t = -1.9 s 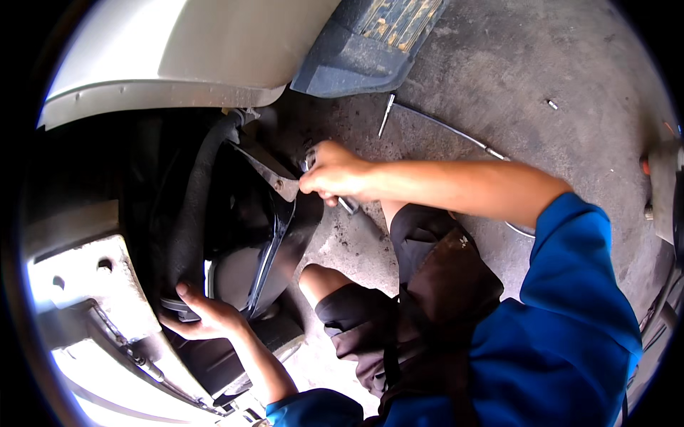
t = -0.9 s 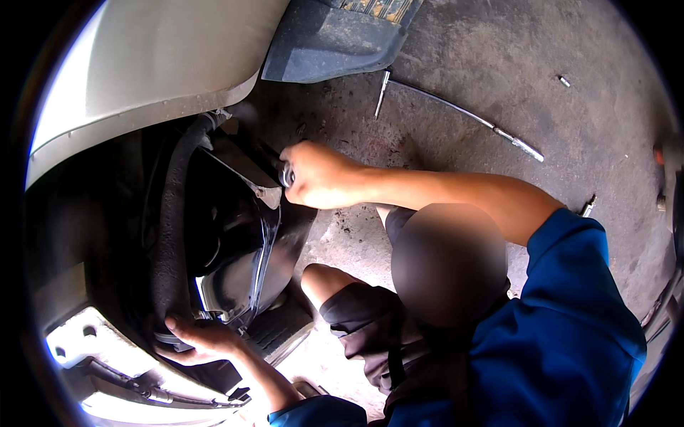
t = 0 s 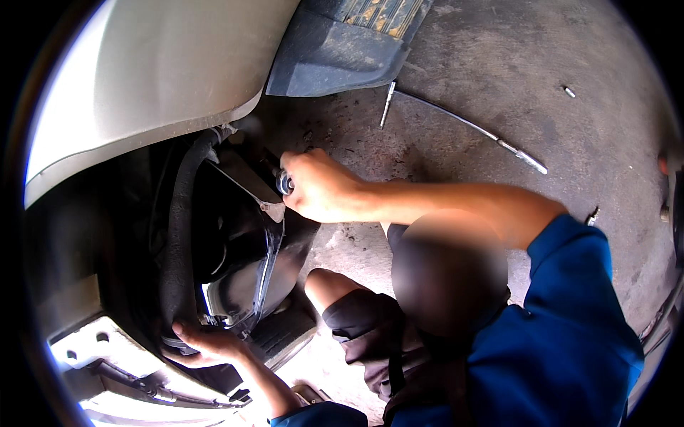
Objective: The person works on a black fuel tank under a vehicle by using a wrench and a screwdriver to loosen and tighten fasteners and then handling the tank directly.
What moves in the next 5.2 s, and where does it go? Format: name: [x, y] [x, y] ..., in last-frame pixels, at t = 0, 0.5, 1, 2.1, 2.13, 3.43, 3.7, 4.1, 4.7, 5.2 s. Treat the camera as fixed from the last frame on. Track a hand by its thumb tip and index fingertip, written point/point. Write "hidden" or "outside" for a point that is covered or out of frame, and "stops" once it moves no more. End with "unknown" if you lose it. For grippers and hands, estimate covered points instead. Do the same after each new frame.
ratchet wrench with dark grip: [286, 183] [320, 199] [306, 181] [378, 204] [378, 202] [330, 190] [331, 202] [334, 244] [274, 163] hidden
short steel extension bar: hidden hidden hidden [283, 174] [283, 174] [287, 169] [285, 173] [268, 165] hidden hidden
left hand: [171, 322]/[156, 340] [174, 326]/[154, 347] [163, 328]/[146, 352] [169, 333]/[146, 340] stops
right hand: [291, 188]/[296, 176] [255, 173]/[268, 174] [233, 168]/[245, 172] [298, 205]/[297, 189] [301, 204]/[299, 188] [303, 193]/[304, 185] [306, 202]/[306, 193] [278, 163]/[279, 182] [254, 165]/[275, 176] [231, 177]/[260, 171]

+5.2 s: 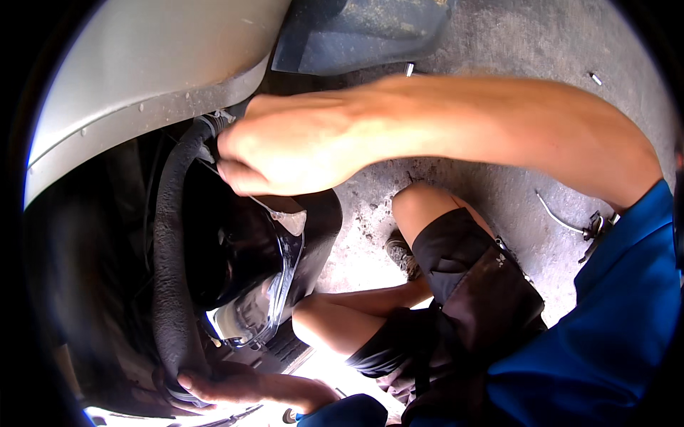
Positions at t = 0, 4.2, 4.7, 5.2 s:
right hand: [231, 179]/[269, 169] [247, 168]/[250, 144] [257, 167]/[250, 139] [265, 170]/[269, 143]

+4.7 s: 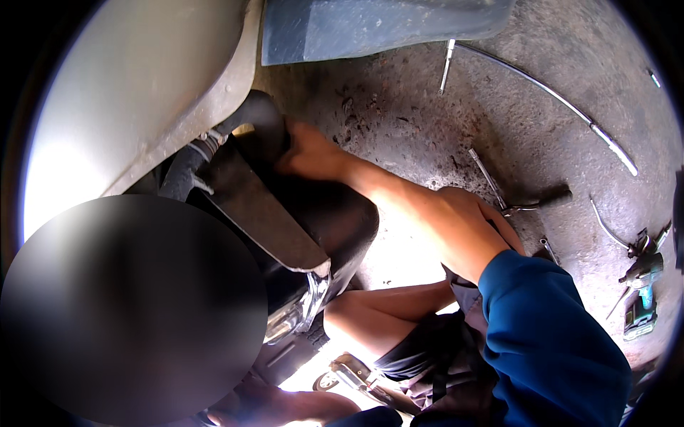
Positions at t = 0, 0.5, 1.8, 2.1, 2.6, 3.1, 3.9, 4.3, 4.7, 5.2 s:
ratchet wrench with dark grip: [538, 203] [538, 203] [542, 206] [531, 215] [513, 316] [527, 282] [481, 232] [483, 229] [467, 227] [514, 221]
short steel extension bar: [488, 179] [488, 179] [488, 179] [490, 184] [448, 250] [487, 217] [492, 199] stops
small steel socket: [472, 153] [472, 153] [472, 153] [457, 163] [401, 201] [468, 181] [444, 195] [432, 202] hidden hidden
right hand: [278, 165]/[269, 132] [286, 171]/[290, 136] [506, 210]/[503, 193] [483, 200]/[491, 184] [458, 305]/[472, 271] [498, 265]/[500, 256] [462, 231]/[460, 209] [444, 234]/[450, 196] [444, 232]/[439, 192] [443, 234]/[424, 199]

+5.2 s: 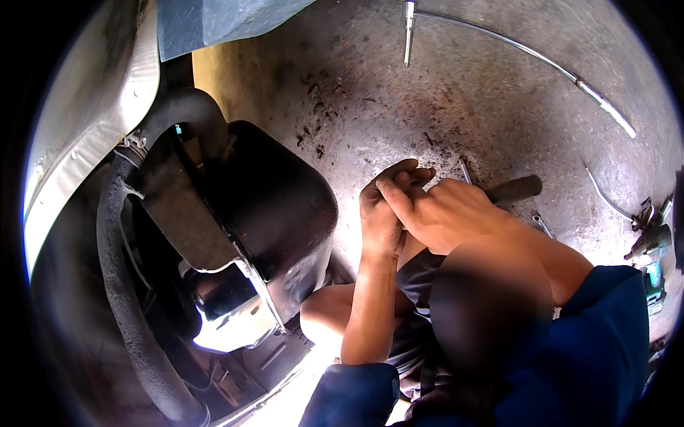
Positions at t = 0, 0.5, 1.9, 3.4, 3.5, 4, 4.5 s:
ratchet wrench with dark grip: [489, 194] [485, 195] [400, 216] [405, 186] [355, 179] [323, 117] [330, 90]
small steel socket: hidden hidden [382, 201] [374, 188] hidden hidden hidden
left hand: [404, 176]/[414, 164] [403, 174]/[413, 169] [355, 171]/[376, 141] [352, 177]/[370, 150] [300, 185]/[320, 144] [289, 234]/[308, 181] [315, 253]/[307, 204]
right hand: [415, 218]/[387, 180] [410, 216]/[385, 176] [400, 229]/[382, 178] [385, 199]/[379, 160] [344, 192]/[342, 165] [261, 178]/[259, 171] [255, 170]/[255, 158]

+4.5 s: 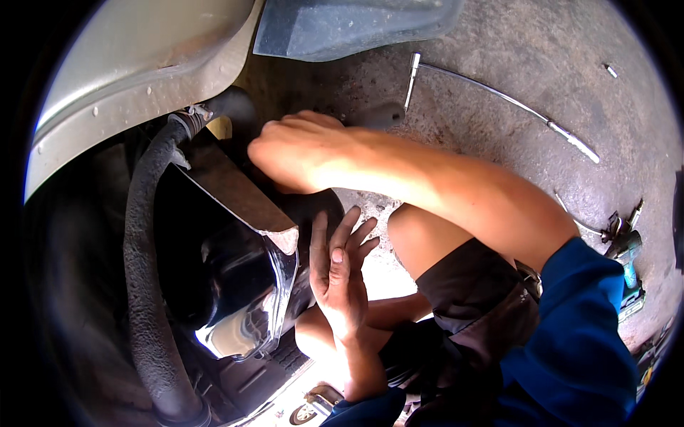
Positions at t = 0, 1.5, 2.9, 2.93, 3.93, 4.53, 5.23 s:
ratchet wrench with dark grip: [358, 120] [328, 99] [324, 108] [337, 96] [266, 164] [262, 162] [323, 96]
left hand: [336, 252]/[324, 214] [316, 321]/[306, 294] [296, 317]/[272, 300] [299, 305]/[270, 288] [295, 246]/[273, 229] [290, 241]/[271, 224] [290, 237]/[271, 217]
right hand: [285, 177]/[284, 167] [280, 161]/[285, 164] [283, 156]/[284, 156] [284, 154]/[285, 154] [273, 180]/[278, 176] [270, 177]/[275, 177] [273, 159]/[278, 158]

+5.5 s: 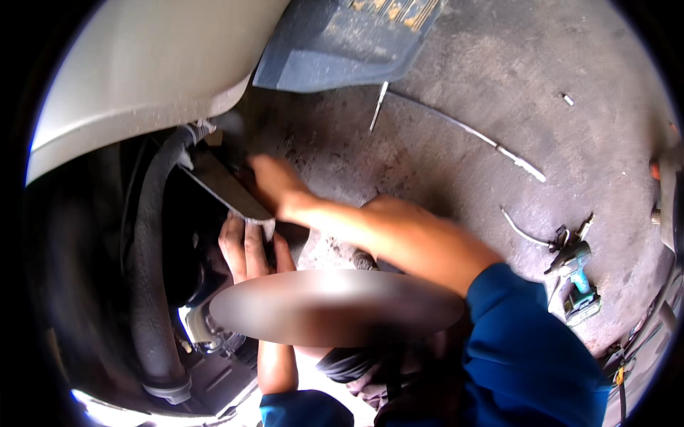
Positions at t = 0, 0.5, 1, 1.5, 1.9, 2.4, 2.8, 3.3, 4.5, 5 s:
ratchet wrench with dark grip: [282, 137] [253, 168] [255, 149] [271, 157] [270, 203] [278, 165] [264, 150] [272, 166] [274, 182] [268, 199]
left hand: [264, 234]/[251, 219] [268, 230]/[255, 213] [264, 233]/[249, 217] [255, 234]/[235, 224] [256, 233]/[236, 218] [255, 240]/[237, 217] [262, 236]/[240, 215] [261, 240]/[240, 218] [258, 246]/[248, 211] [263, 238]/[246, 214]
right hand: [242, 176]/[243, 176] [262, 192]/[262, 182] [293, 145]/[282, 132] [293, 161]/[306, 150] [276, 222]/[295, 216] [295, 173]/[303, 164] [292, 161]/[305, 156] [298, 183]/[307, 181] [295, 198]/[300, 188] [290, 221]/[287, 195]

